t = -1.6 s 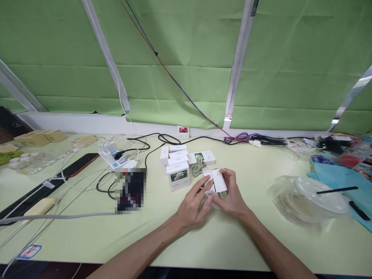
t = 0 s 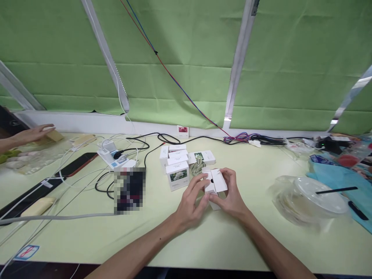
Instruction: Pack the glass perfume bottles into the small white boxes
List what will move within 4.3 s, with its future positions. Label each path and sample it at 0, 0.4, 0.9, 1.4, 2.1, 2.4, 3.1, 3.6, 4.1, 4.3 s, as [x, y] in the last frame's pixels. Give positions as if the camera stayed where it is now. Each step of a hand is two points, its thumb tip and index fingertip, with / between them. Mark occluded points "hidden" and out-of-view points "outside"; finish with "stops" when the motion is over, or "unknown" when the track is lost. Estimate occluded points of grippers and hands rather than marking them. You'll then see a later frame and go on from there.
left hand: [206, 193]/[211, 183] [203, 186]/[204, 174] [204, 187]/[203, 172] [208, 187]/[207, 173] [210, 189]/[210, 176] [213, 193]/[210, 176] [216, 197]/[210, 175] [216, 196]/[208, 173] [216, 197]/[204, 175] [216, 197]/[203, 175]
right hand: [207, 195]/[219, 173] [207, 195]/[218, 173] [211, 191]/[219, 168] [215, 191]/[218, 167] [217, 183]/[219, 164] [217, 183]/[216, 165] [218, 185]/[211, 172] [221, 187]/[207, 174] stops

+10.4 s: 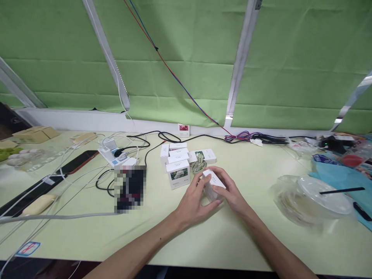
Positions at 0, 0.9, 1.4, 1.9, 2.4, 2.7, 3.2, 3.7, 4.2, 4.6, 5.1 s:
small white perfume box: [212, 184] [214, 178] [213, 176] [213, 178] [210, 179] [199, 183] [192, 186] [183, 183] [181, 181] [180, 179] [180, 178]
left hand: [219, 200]/[213, 176] [205, 188]/[213, 173] [210, 189]/[210, 173] [205, 184]/[209, 174] [202, 184]/[208, 175] [196, 186]/[205, 182] [205, 200]/[212, 204] [199, 192]/[205, 195] [198, 194]/[203, 198] [195, 193]/[198, 198] [193, 190]/[194, 197]
right hand: [213, 185]/[210, 170] [225, 170]/[219, 164] [224, 174]/[219, 166] [225, 174]/[220, 170] [216, 182]/[213, 167] [207, 189]/[206, 171] [205, 195]/[202, 190] [202, 200]/[195, 183] [201, 205]/[194, 182] [200, 203]/[195, 182] [203, 196]/[199, 181]

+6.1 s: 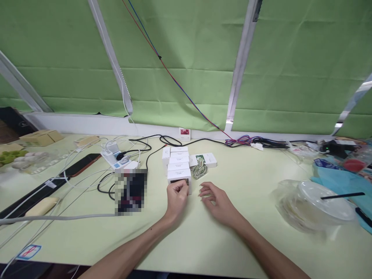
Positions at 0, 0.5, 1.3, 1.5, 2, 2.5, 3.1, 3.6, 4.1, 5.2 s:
small white perfume box: [203, 160] [203, 160] [203, 160] [203, 160] [203, 160] [203, 160] [201, 161] [213, 165] [219, 171] [212, 174]
round glass perfume bottle: [199, 170] [199, 170] [199, 170] [199, 170] [198, 173] [201, 185] [199, 183] [197, 178] [198, 175] [198, 174]
left hand: [186, 190]/[182, 197] [187, 190]/[181, 197] [205, 221]/[204, 225] [205, 221]/[204, 223] [205, 218]/[203, 221] [206, 210]/[206, 215] [205, 208]/[210, 212] [208, 205]/[213, 202] [208, 201]/[211, 193] [209, 194]/[210, 184]
right hand: [204, 199]/[200, 188] [205, 196]/[201, 191] [212, 181]/[209, 167] [211, 171]/[206, 159] [210, 175]/[198, 168] [210, 174]/[198, 170] [204, 168]/[200, 156] [214, 171]/[215, 162] [221, 178]/[224, 165] [209, 187]/[218, 161]

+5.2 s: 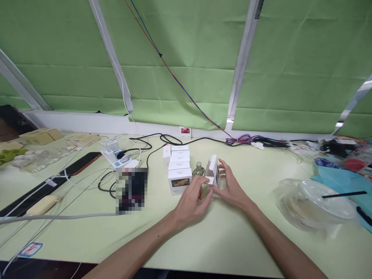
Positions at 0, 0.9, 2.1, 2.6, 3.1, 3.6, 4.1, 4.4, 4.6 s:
small white perfume box: [213, 173] [217, 179] [216, 180] [217, 180] [223, 180] [225, 177] stops
left hand: [210, 193]/[211, 183] [209, 193]/[211, 193] [210, 192]/[209, 180] [211, 192]/[209, 181] [206, 190]/[207, 179] [208, 193]/[207, 172] [208, 196]/[207, 173] [208, 195]/[212, 176] [209, 195]/[211, 175]
right hand: [210, 186]/[219, 160] [223, 174]/[222, 163] [230, 173]/[227, 168] [230, 170]/[223, 170] [237, 167]/[230, 165] stops

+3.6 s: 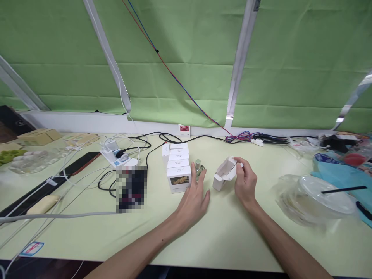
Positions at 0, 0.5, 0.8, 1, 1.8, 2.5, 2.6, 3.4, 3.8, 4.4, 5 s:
small white perfume box: [224, 174] [224, 174] [223, 174] [224, 174] [228, 177] [223, 178] [223, 177] [221, 185] stops
round glass perfume bottle: [199, 171] [199, 172] [201, 173] [201, 173] [206, 179] [203, 180] [203, 180] [201, 179] [201, 179] [202, 178] [204, 178]
left hand: [207, 190]/[206, 170] [207, 193]/[206, 170] [208, 193]/[211, 173] [208, 193]/[210, 173] [210, 191]/[213, 185] [207, 188]/[213, 182] [208, 188]/[213, 182] [204, 186]/[203, 182] [203, 187]/[200, 182] [205, 182]/[202, 175] [206, 182]/[206, 173]
right hand: [239, 165]/[234, 160] [238, 163]/[232, 160] [238, 162]/[232, 162] [238, 163]/[232, 162] [241, 164]/[235, 161] [236, 163]/[230, 163] [235, 163]/[229, 163] [226, 168]/[218, 167] [222, 171]/[215, 170] [220, 174]/[214, 169] [220, 171]/[214, 169]

